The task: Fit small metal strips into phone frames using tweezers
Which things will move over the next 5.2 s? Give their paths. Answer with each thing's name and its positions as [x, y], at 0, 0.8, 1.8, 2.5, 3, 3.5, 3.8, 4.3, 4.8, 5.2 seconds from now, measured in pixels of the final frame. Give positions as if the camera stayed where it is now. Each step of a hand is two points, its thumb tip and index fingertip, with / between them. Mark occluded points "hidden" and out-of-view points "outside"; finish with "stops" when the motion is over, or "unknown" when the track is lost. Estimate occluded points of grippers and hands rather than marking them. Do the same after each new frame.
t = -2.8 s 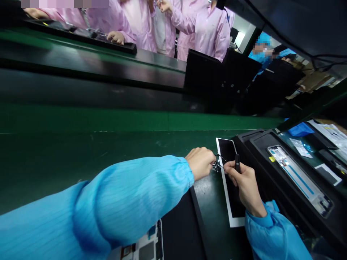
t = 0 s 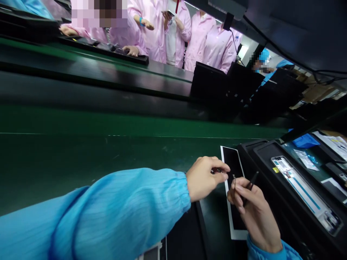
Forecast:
black tweezers: [251, 185] [261, 228] [234, 259] outside outside [290, 256] [290, 254] [292, 253] [287, 251] [291, 254]
small thin metal strip: [234, 182] [233, 215] [195, 216] hidden hidden hidden hidden hidden hidden hidden
left hand: [227, 176]/[232, 174] [232, 212]/[229, 208] [202, 252]/[192, 250] outside [242, 254]/[238, 248] [249, 241]/[244, 243] [251, 243]/[243, 245] [247, 246]/[238, 246] [244, 243]/[238, 245] [243, 249]/[239, 248]
right hand: [235, 183]/[234, 190] [236, 220]/[235, 236] [196, 249]/[194, 240] outside [273, 259]/[269, 247] [265, 247]/[263, 243] [266, 242]/[263, 242] [270, 240]/[269, 244] [267, 242]/[264, 245] [273, 242]/[273, 245]

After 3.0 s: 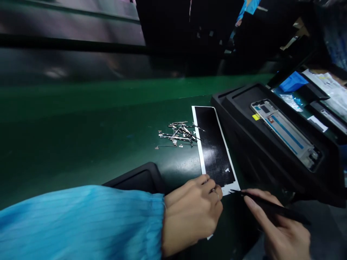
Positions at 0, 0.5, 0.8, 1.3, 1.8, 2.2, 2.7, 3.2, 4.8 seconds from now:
black tweezers: [270, 207] [267, 198] [266, 198] [269, 196] [264, 196] [268, 198] [266, 204] [263, 203] hidden
small thin metal strip: hidden hidden hidden hidden hidden hidden [217, 189] [215, 190] [181, 240]
left hand: [217, 213]/[214, 207] [222, 201]/[221, 199] [224, 203]/[219, 202] [220, 205]/[214, 203] [218, 203]/[215, 203] [218, 208]/[216, 205] [213, 192]/[222, 191] [213, 193]/[221, 196] unknown
right hand: [250, 207]/[246, 196] [243, 196]/[241, 193] [244, 193]/[241, 192] [247, 190]/[247, 193] [245, 193]/[241, 195] [251, 192]/[251, 193] [246, 200]/[244, 196] [242, 200]/[242, 196] [205, 245]/outside

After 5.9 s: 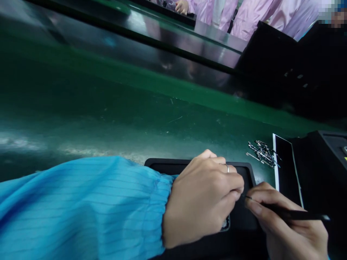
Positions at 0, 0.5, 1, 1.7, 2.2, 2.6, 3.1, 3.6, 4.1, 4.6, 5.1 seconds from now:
left hand: [236, 190]/[235, 203] [215, 179]/[209, 192] [211, 178]/[205, 191] [211, 175]/[204, 191] [209, 176]/[204, 191] [211, 178]/[208, 196] [211, 177]/[204, 191] [211, 178]/[202, 194] [209, 176]/[203, 192] [206, 178]/[203, 193] [206, 178]/[203, 192]

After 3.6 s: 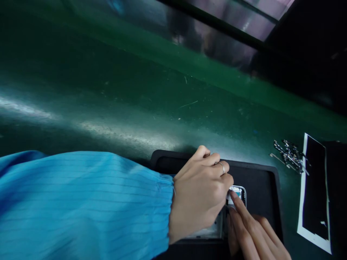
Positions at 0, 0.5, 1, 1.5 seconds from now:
right hand: [243, 237]/[228, 214] [236, 249]/[224, 212] [234, 225]/[224, 212] [231, 214]/[224, 210]

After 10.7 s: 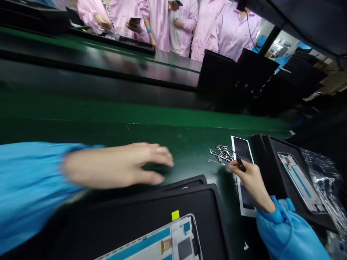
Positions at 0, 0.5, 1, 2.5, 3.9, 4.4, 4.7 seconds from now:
black tweezers: [240, 164] [239, 169] [233, 190] hidden hidden hidden hidden
small thin metal strip: hidden hidden [220, 172] hidden hidden hidden [195, 224]
left hand: [160, 177]/[173, 168] [214, 163]/[212, 164] [218, 168]/[221, 171] unknown
right hand: [228, 164]/[230, 168] [229, 166]/[227, 168] [227, 179]/[222, 176] unknown

